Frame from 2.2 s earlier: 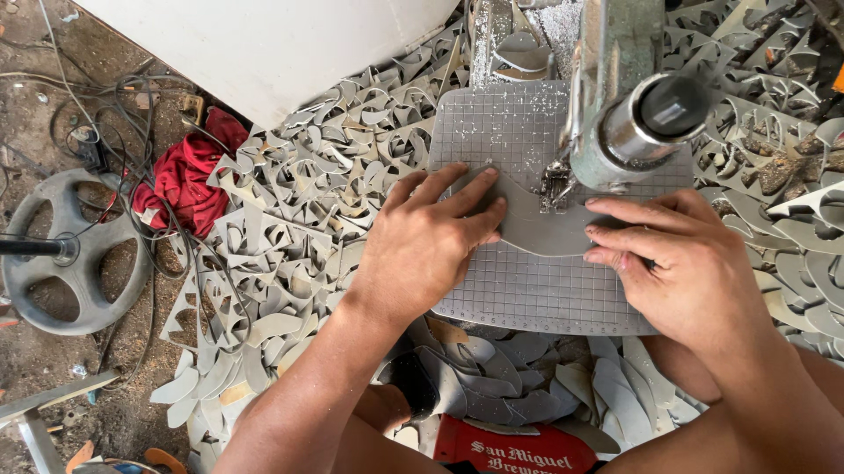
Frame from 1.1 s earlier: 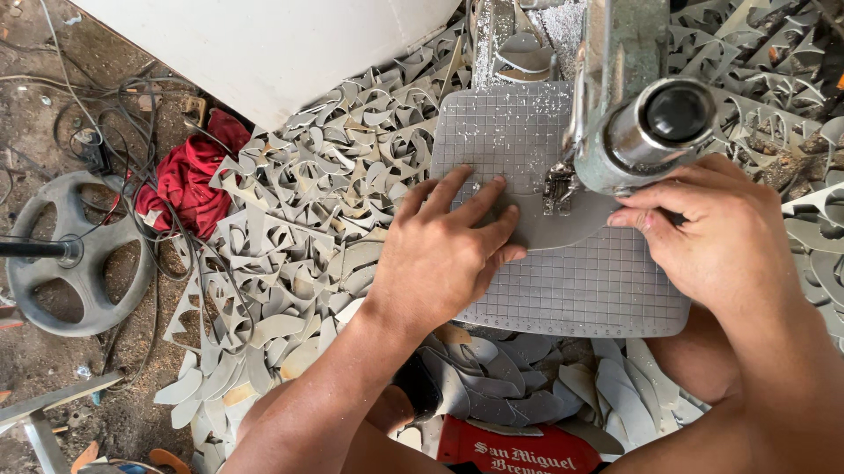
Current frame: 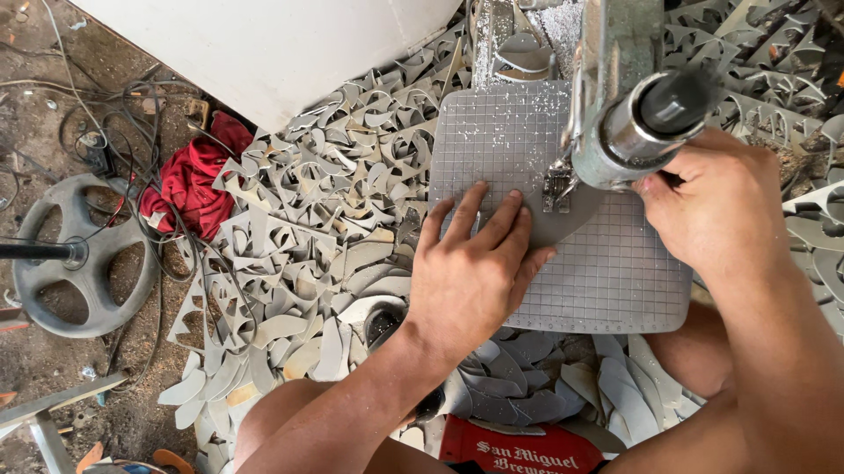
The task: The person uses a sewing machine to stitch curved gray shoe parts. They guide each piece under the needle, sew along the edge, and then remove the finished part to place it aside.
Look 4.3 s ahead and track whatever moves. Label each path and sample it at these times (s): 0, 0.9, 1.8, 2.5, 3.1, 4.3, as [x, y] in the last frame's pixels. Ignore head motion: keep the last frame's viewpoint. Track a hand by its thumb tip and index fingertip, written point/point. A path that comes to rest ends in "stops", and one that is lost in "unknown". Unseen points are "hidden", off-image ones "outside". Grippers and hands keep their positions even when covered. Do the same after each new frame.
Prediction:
curved gray shoe part: [557, 216] [545, 226] [552, 203] [544, 184] [540, 173] [527, 163]
left hand: [549, 255]/[523, 215] [508, 278]/[511, 239] [541, 280]/[528, 231] [558, 277]/[535, 225] [577, 271]/[540, 220] [542, 277]/[529, 213]
right hand: [641, 175]/[639, 157] [577, 239]/[595, 210] [584, 212]/[589, 197] [584, 202]/[583, 181] [583, 205]/[588, 185] [581, 250]/[583, 221]

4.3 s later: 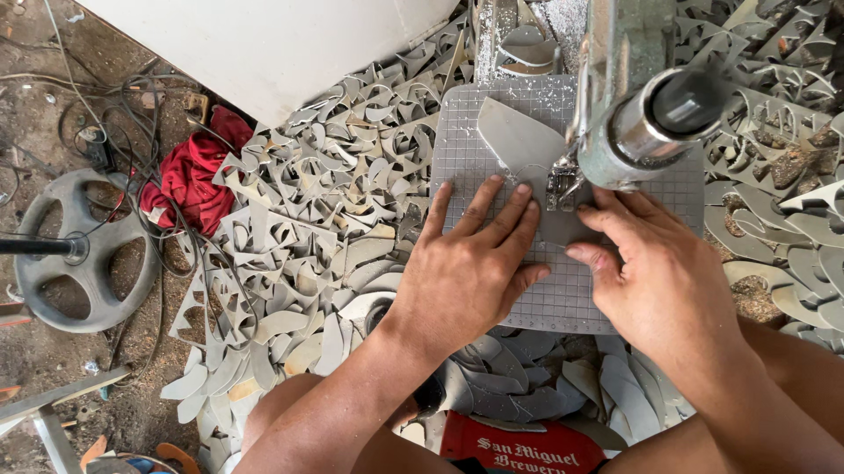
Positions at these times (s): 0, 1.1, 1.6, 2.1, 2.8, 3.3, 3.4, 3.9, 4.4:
curved gray shoe part: [530, 158] [526, 147] [523, 141] [517, 140] [512, 136] [510, 133] [510, 132] [520, 84] [795, 233]
small gray offcut: hidden hidden hidden hidden hidden [528, 158] [526, 157] [519, 135] hidden
left hand: [544, 274]/[531, 209] [545, 265]/[531, 199] [545, 261]/[531, 195] [549, 257]/[532, 194] [550, 250]/[532, 189] [547, 246]/[530, 184] [547, 245]/[530, 183] [490, 196]/[540, 138] [378, 171]/[339, 113]
right hand: [585, 247]/[587, 218] [594, 228]/[593, 206] [599, 221]/[594, 195] [608, 208]/[598, 186] [598, 201]/[619, 203] [606, 198]/[596, 189] [608, 196]/[595, 187] [606, 171]/[615, 157] [690, 270]/[725, 218]

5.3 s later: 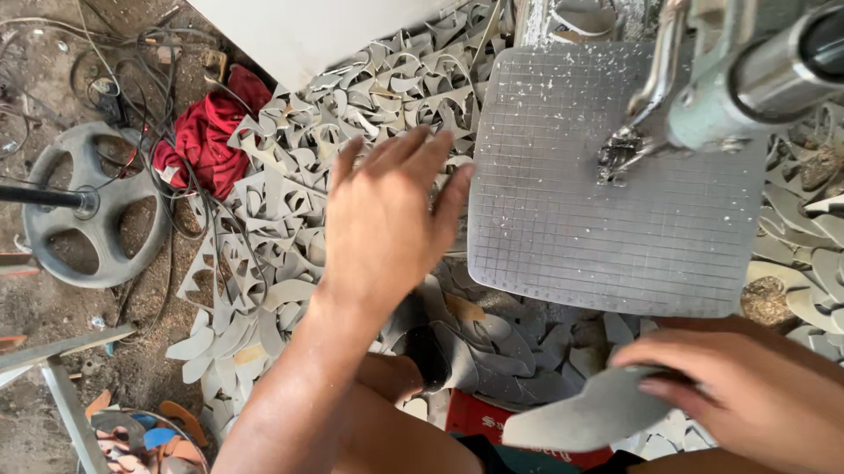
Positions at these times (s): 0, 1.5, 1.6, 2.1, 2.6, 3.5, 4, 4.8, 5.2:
curved gray shoe part: [593, 411] [579, 225] [579, 214] [581, 197] [583, 195] [593, 195] [596, 194] [602, 191] [605, 189]
left hand: [463, 175]/[447, 141] [531, 257]/[527, 196] [537, 239]/[533, 183] [541, 215]/[539, 158] [543, 213]/[539, 157] [561, 226]/[538, 176] [574, 230]/[536, 189] [589, 228]/[545, 196] [608, 221]/[558, 188]
right hand: [638, 385]/[613, 363] [653, 269]/[647, 251] [648, 265]/[635, 245] [653, 243]/[634, 231] [651, 234]/[634, 226] [676, 196]/[666, 191] [679, 175]/[672, 167] [687, 143]/[712, 136] [697, 133]/[714, 125]

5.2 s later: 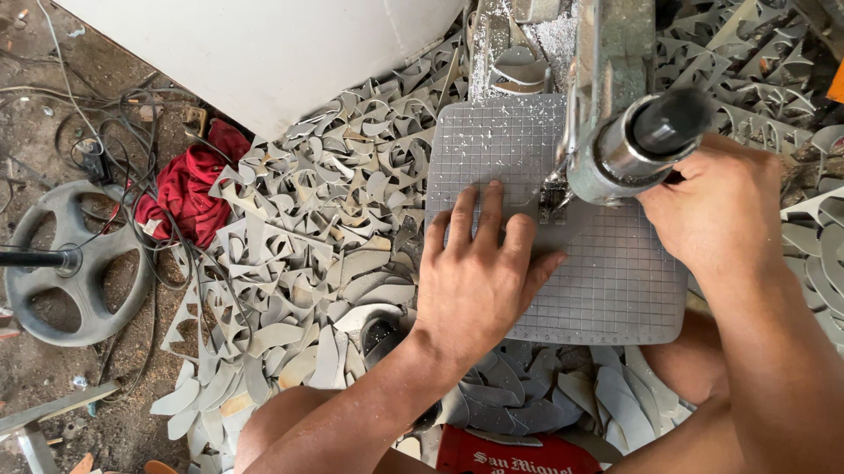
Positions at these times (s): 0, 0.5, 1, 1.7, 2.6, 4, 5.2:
curved gray shoe part: [557, 224] [541, 234] [544, 231] [547, 212] [544, 195] [534, 184] [523, 167]
left hand: [560, 256]/[511, 227] [497, 289]/[499, 241] [517, 300]/[513, 243] [540, 295]/[518, 242] [572, 288]/[525, 243] [518, 280]/[523, 227] [521, 266]/[527, 216]
right hand: [635, 168]/[649, 161] [579, 267]/[592, 236] [569, 261]/[586, 230] [576, 248]/[585, 218] [580, 228]/[580, 203] [567, 275]/[577, 248] [590, 252]/[581, 234]

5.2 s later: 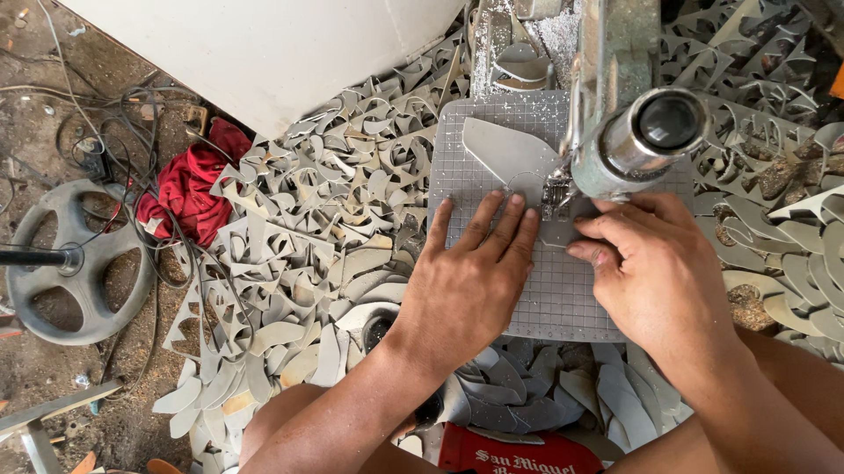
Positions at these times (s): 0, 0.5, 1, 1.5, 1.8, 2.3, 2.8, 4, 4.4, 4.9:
curved gray shoe part: [525, 163] [521, 158] [518, 155] [515, 152] [513, 151] [510, 149] [510, 144] [504, 122] [773, 73] hidden
small gray offcut: hidden hidden hidden hidden hidden [523, 177] [524, 171] [448, 197] [311, 117] [340, 171]
left hand: [523, 262]/[529, 212] [520, 255]/[526, 207] [521, 253]/[524, 203] [512, 246]/[524, 199] [512, 244]/[525, 197] [512, 236]/[525, 191] [510, 234]/[523, 183] [452, 226]/[443, 202] [352, 172]/[324, 136] [394, 219]/[367, 196]
right hand: [591, 248]/[583, 230] [590, 236]/[580, 223] [591, 231]/[583, 216] [598, 221]/[588, 207] [596, 217]/[590, 207] [601, 210]/[590, 201] [603, 211]/[589, 207] [591, 82]/[583, 96] [708, 149]/[721, 132] [563, 361]/[558, 341]

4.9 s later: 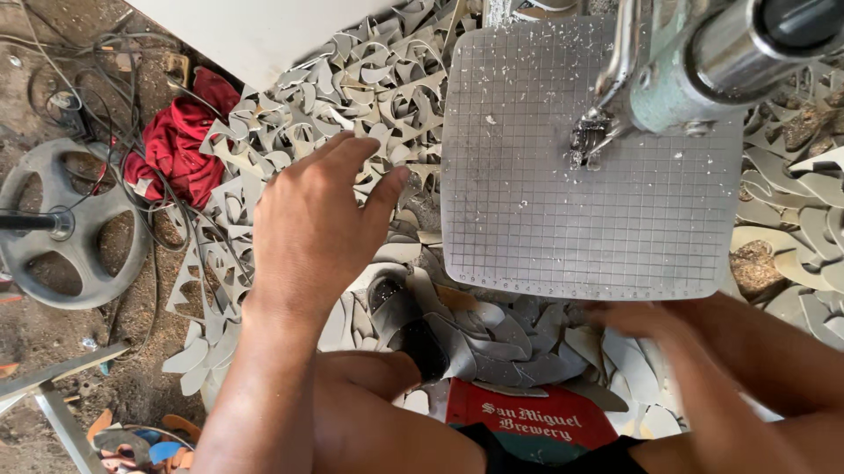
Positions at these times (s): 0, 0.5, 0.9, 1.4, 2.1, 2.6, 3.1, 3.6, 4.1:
curved gray shoe part: hidden [535, 308] [613, 367] [707, 235] [620, 193] [594, 187] [593, 185] stops
left hand: [402, 171]/[370, 146] [425, 195]/[397, 169] [439, 190]/[414, 164] [510, 230]/[506, 208] [543, 264]/[540, 221] [523, 228]/[528, 201] [525, 219]/[527, 195] [521, 204]/[526, 177] [516, 188]/[516, 159]
right hand: [569, 318]/[564, 299] [544, 310]/[552, 294] [677, 373]/[634, 339] [765, 260]/[776, 196] [664, 227]/[655, 182] [673, 198]/[646, 174] [666, 199]/[644, 167] [649, 204]/[637, 175] [633, 216]/[639, 177]

